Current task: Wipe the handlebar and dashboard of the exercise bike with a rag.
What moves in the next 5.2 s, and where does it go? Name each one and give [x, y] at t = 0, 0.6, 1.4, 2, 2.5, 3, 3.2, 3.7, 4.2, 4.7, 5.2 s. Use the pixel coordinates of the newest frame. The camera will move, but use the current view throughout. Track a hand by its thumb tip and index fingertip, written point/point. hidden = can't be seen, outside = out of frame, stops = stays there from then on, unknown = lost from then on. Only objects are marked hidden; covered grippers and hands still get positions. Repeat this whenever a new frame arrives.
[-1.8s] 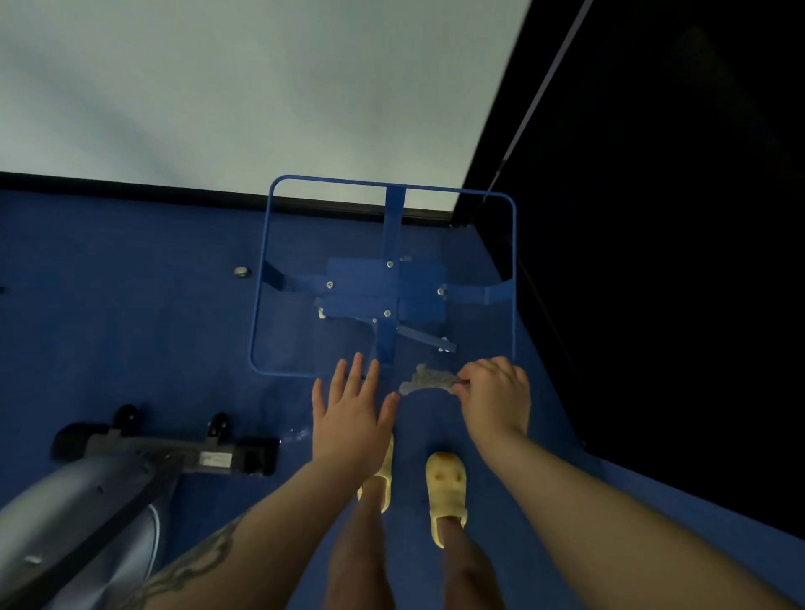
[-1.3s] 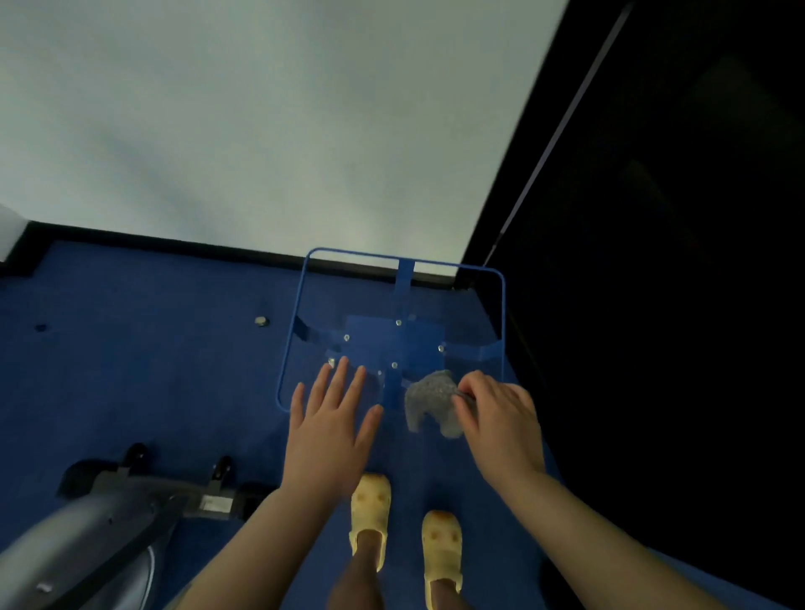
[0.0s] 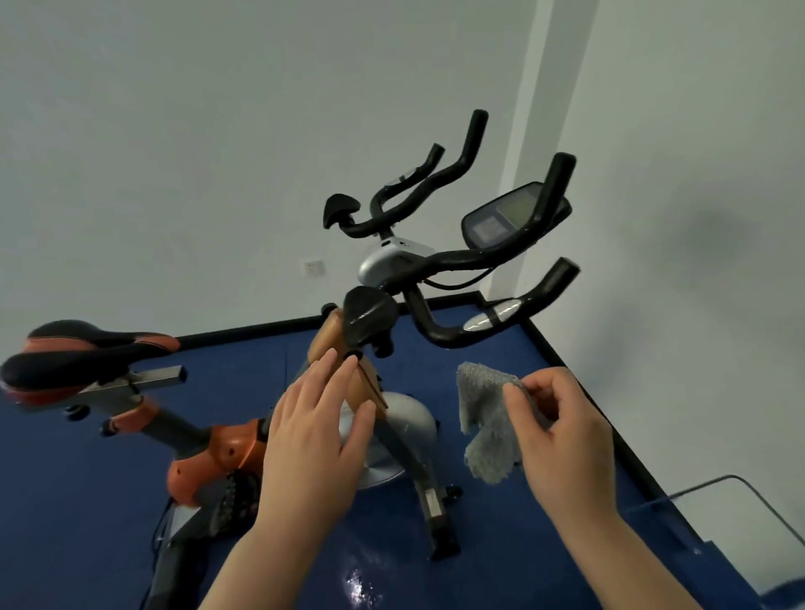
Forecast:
gray rag: [491, 418] [361, 274] [364, 304] [349, 301] [342, 315] [354, 305] [368, 290] [354, 304] [355, 296] [376, 292] [419, 299]
left hand: [369, 407]/[357, 352] [309, 304]/[318, 274] [329, 298]/[345, 279] [330, 297]/[348, 286] [326, 290]/[349, 285] [332, 287]/[353, 279] [334, 283]/[352, 278] [340, 292]/[355, 283] [340, 288]/[357, 283] [363, 287]/[371, 281] [376, 286]/[384, 286]
right hand: [510, 389]/[518, 397] [367, 252]/[375, 254] [365, 315]/[373, 312] [353, 301]/[362, 299] [337, 344]/[336, 345] [369, 318]/[370, 313] [367, 307]/[376, 304] [360, 316]/[364, 314] [362, 306]/[364, 298] [374, 302]/[382, 300] [410, 303]/[427, 310]

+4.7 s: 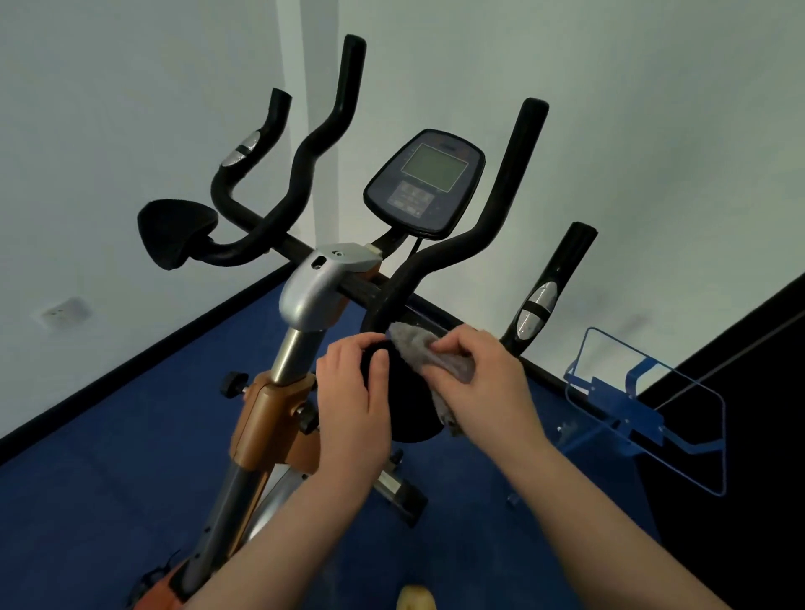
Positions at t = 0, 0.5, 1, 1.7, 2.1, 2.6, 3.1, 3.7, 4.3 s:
gray rag: [425, 352] [451, 329] [433, 332] [436, 331] [508, 312] [559, 266] [551, 241] [578, 222] [559, 274]
left hand: [384, 351]/[389, 337] [390, 339]/[390, 331] [390, 336]/[389, 328] [408, 336]/[413, 327] [466, 315]/[466, 308] [469, 320]/[471, 327] stops
right hand: [418, 365]/[429, 357] [440, 337]/[453, 335] [434, 349]/[436, 336] [435, 341]/[449, 333] [516, 323]/[515, 321] [546, 294]/[540, 287] [551, 250]/[552, 254] [594, 221]/[592, 218] [558, 282]/[572, 267]

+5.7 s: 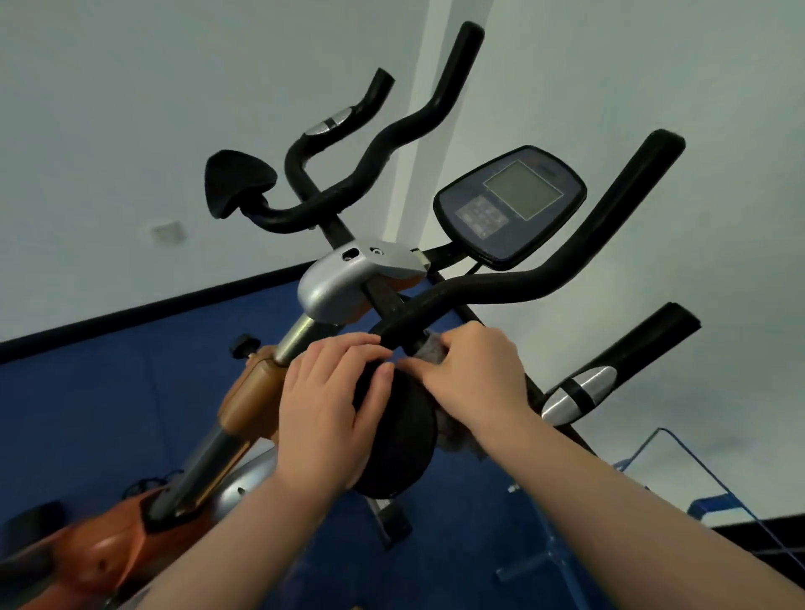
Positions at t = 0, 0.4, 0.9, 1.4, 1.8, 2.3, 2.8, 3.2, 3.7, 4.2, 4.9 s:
gray rag: [435, 358] [454, 375] [463, 344] [428, 320] [418, 312] [358, 347] [450, 296] [447, 291] [547, 289] [638, 175] [542, 299]
left hand: [385, 362]/[387, 352] [382, 363]/[376, 347] [379, 364]/[372, 347] [379, 367]/[371, 362] [360, 357]/[362, 364] [341, 358]/[346, 373] [408, 291]/[412, 281] [393, 297]/[409, 296] [471, 273]/[482, 262] [480, 276]/[490, 268] [479, 269]/[488, 266]
right hand: [392, 351]/[433, 367] [429, 359]/[431, 326] [437, 323]/[433, 310] [408, 312]/[399, 307] [406, 313]/[393, 303] [361, 351]/[346, 357] [452, 304]/[438, 289] [445, 288]/[438, 280] [543, 270]/[534, 265] [626, 176]/[626, 185] [553, 256]/[543, 247]

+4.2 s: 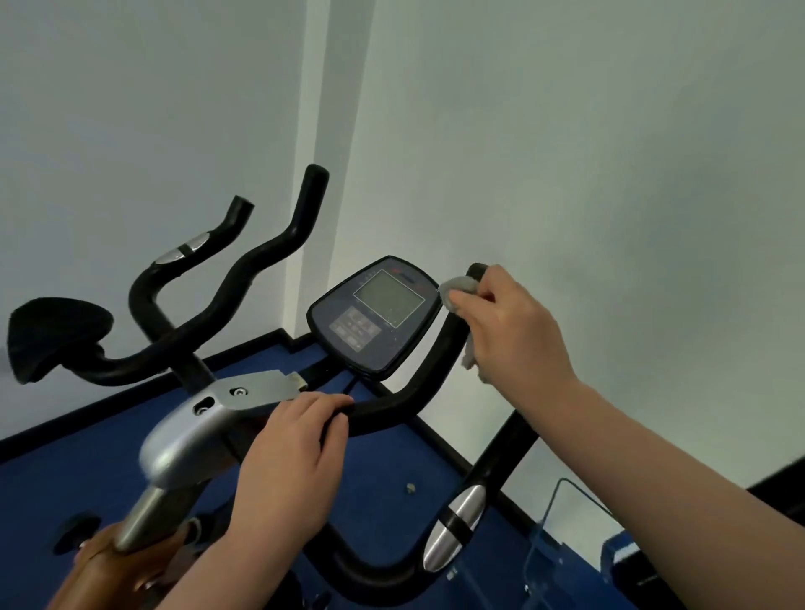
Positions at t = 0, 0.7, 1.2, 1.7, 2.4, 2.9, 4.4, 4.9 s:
gray rag: [463, 308] [410, 424] [484, 314] [467, 334] [430, 295] [423, 418] [272, 451] [268, 442]
left hand: [344, 414]/[355, 401] [342, 408]/[354, 398] [339, 410]/[352, 397] [344, 410]/[355, 399] [335, 411]/[348, 396] [236, 484]/[260, 463] [198, 520]/[233, 500] [194, 525]/[230, 502]
right hand: [456, 307]/[454, 319] [412, 380]/[404, 370] [469, 276]/[453, 264] [494, 289]/[490, 282] [464, 289]/[432, 284] [410, 359]/[392, 373] [245, 456]/[245, 462] [247, 445]/[258, 429]

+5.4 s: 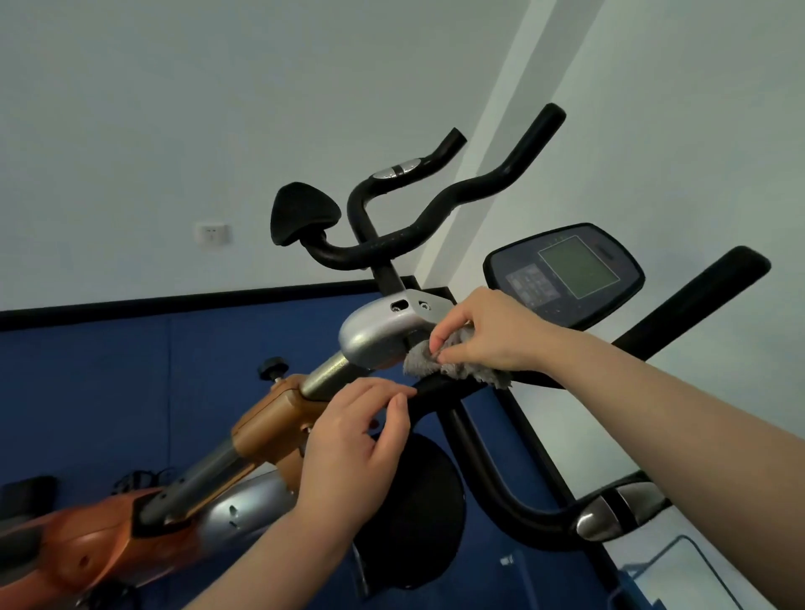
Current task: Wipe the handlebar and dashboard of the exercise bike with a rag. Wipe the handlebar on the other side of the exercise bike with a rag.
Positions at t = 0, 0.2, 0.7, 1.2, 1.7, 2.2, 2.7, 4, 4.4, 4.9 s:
gray rag: [447, 361] [425, 353] [432, 329] [277, 567] hidden hidden hidden outside [2, 121] [254, 180]
left hand: [397, 392]/[418, 390] [395, 390]/[416, 388] [378, 395]/[393, 387] outside unknown
right hand: [433, 357]/[429, 357] [416, 346]/[409, 346] [426, 332]/[445, 312] [263, 598]/[285, 537] unknown

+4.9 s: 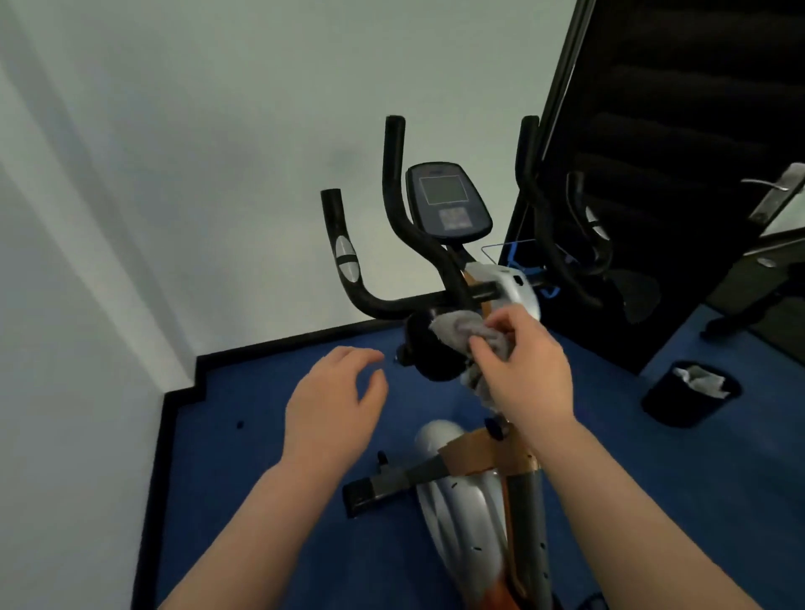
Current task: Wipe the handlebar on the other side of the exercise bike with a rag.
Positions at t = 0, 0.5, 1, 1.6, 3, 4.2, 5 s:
gray rag: [472, 342] [440, 347] [421, 332] [449, 342] [414, 318] [464, 293] [455, 280]
left hand: [379, 370]/[384, 354] [392, 331]/[407, 318] [392, 323]/[412, 320] [411, 325]/[421, 310] [396, 331]/[409, 316] [439, 294]/[430, 280] [451, 290]/[437, 283]
right hand: [474, 336]/[483, 328] [439, 337]/[439, 326] [422, 338]/[424, 321] [474, 359]/[458, 340] [418, 322]/[418, 308] [458, 297]/[462, 286] [446, 270]/[448, 260]

